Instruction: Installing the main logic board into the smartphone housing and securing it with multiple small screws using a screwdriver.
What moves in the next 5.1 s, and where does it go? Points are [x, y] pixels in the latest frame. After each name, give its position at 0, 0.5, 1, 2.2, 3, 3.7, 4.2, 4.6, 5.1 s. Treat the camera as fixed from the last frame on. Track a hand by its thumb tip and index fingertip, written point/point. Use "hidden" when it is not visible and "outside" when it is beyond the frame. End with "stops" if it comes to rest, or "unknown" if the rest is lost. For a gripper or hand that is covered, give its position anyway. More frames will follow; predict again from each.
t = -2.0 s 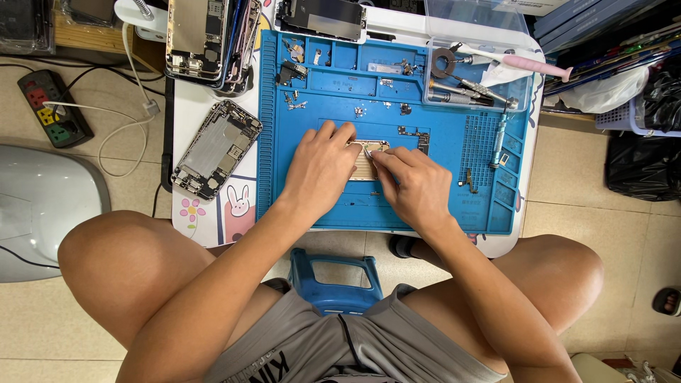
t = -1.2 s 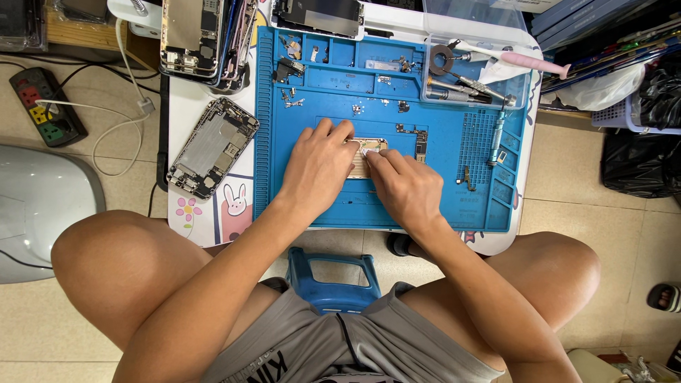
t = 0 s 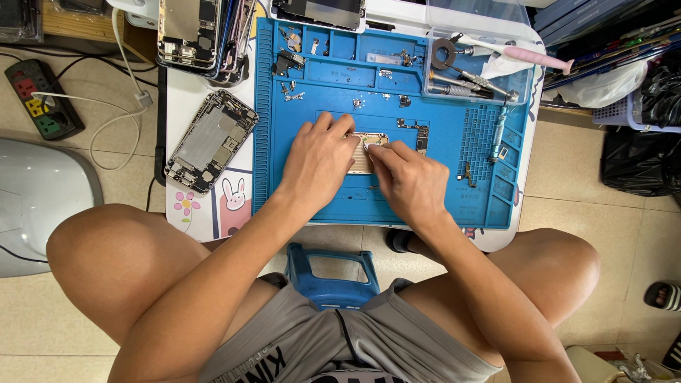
curved silver tweezers: [380, 159] [380, 157] [379, 157] hidden [474, 148] [476, 152] stops
right hand: [377, 156]/[372, 152] [378, 151]/[371, 149] [376, 153]/[373, 151] [386, 143]/[388, 141] [473, 119]/[474, 120] [442, 80]/[444, 83] [374, 156]/[368, 154] stops

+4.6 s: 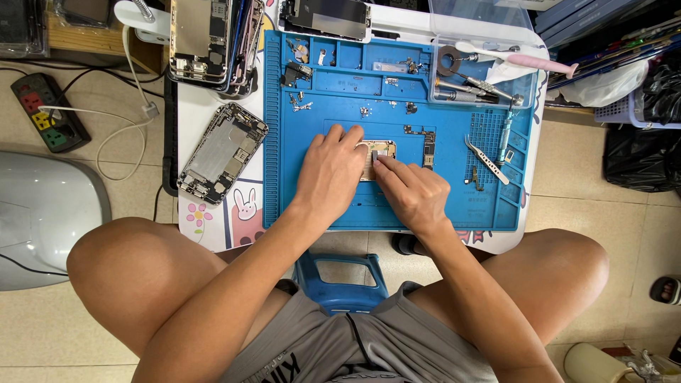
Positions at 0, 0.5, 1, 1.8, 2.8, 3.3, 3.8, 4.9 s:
left hand: [356, 171]/[356, 161] [356, 169]/[356, 159] [356, 168]/[355, 160] [352, 161]/[355, 163] [354, 162]/[356, 163] [356, 166]/[356, 162] [358, 168]/[356, 160] [370, 134]/[368, 148]

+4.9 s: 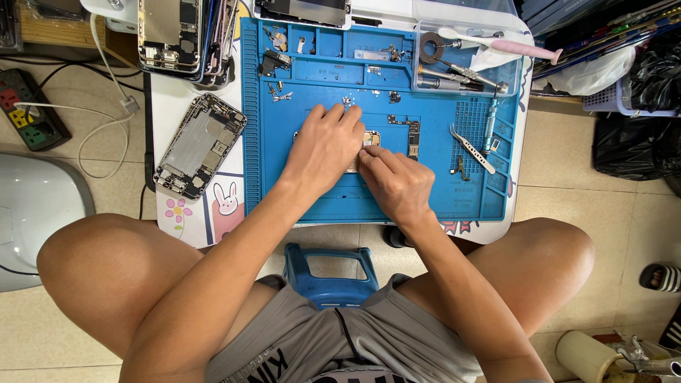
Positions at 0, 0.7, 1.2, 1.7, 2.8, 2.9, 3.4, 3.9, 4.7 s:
gold phone back housing: [343, 152] [339, 152] [339, 152] [339, 152] [342, 151] [343, 150] [341, 155] [358, 185] [368, 201]
small flat metal blade: [362, 150] [374, 152] [373, 154] [374, 154] [397, 140] [396, 139] hidden hidden hidden
small gold adhesive strip: hidden hidden hidden [296, 122] [277, 131] stops
left hand: [349, 124]/[348, 138] [351, 124]/[352, 132] [353, 126]/[351, 131] [279, 116]/[280, 118] [353, 170]/[360, 143] [353, 173]/[362, 139] [359, 161]/[368, 133] [380, 163]/[386, 134] [368, 152]/[387, 146]
right hand: [363, 155]/[363, 159] [380, 162]/[379, 161] [383, 163]/[384, 160] [382, 159]/[387, 157] [404, 141]/[404, 138] [402, 141]/[403, 138] [382, 156]/[383, 154] [406, 154]/[409, 154] [402, 161]/[407, 159]

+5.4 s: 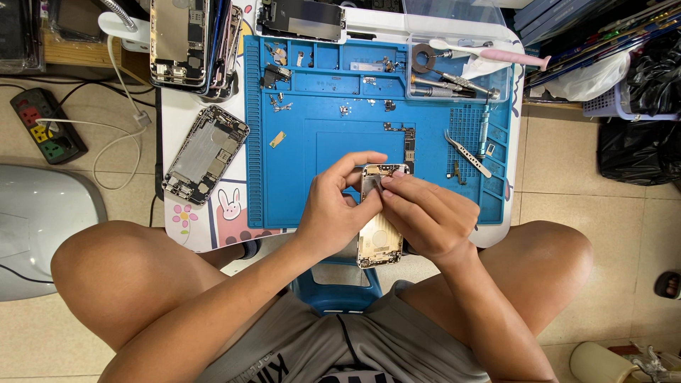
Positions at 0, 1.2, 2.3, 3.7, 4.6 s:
gold phone back housing: [382, 215] [392, 225] [389, 224] stops
left hand: [378, 196]/[388, 159] [390, 225]/[399, 168] [389, 220]/[398, 165] [390, 213]/[398, 162] [388, 208]/[394, 164]
right hand: [377, 191]/[380, 199] [389, 205]/[389, 210] [386, 202]/[385, 209] [384, 199]/[386, 204] [389, 189]/[392, 202]

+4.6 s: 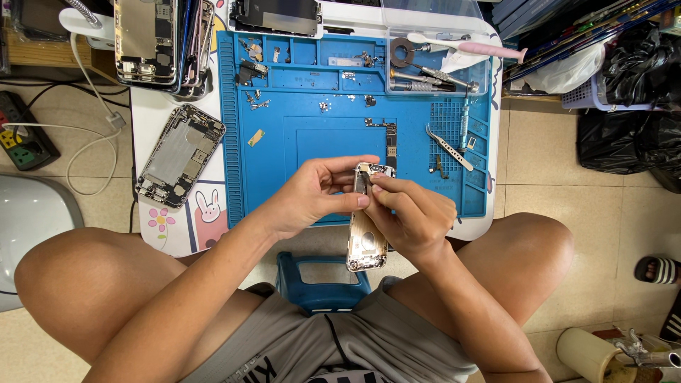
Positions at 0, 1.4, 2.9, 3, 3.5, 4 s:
gold phone back housing: [370, 217] [372, 218] [353, 215] [352, 216] [349, 221] [351, 224]
left hand: [372, 204]/[378, 159] [372, 203]/[378, 159] [356, 193]/[362, 156] [357, 193]/[362, 157] [359, 199]/[364, 162] [353, 198]/[360, 164]
right hand: [373, 185]/[376, 198] [369, 190]/[372, 198] [386, 165]/[378, 160] [371, 171]/[368, 168] [366, 175]/[363, 177] [371, 171]/[370, 175]

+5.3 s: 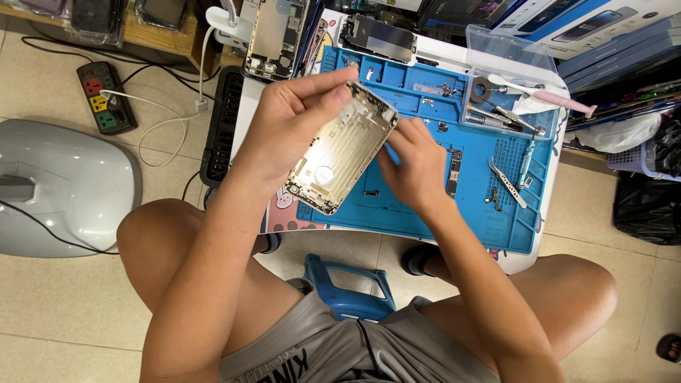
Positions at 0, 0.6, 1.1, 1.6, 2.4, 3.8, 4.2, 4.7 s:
gold phone back housing: [338, 149] [400, 156] [398, 172] stops
small black phone component: [360, 83] [360, 83] [360, 83] [360, 83] [360, 83] [387, 85] [458, 161] [445, 163]
left hand: [349, 95]/[355, 70] [436, 142]/[442, 140] [438, 153]/[442, 151] [433, 155]/[437, 152] [441, 153]/[439, 147] [381, 88]/[381, 85] [452, 156]/[461, 157] [453, 172]/[458, 160]
right hand: [378, 135]/[376, 134] [522, 98]/[532, 93] [506, 95]/[508, 92] [514, 100]/[515, 90] [513, 71]/[502, 76] [534, 155]/[534, 153] [465, 163]/[467, 147] [452, 172]/[449, 152]

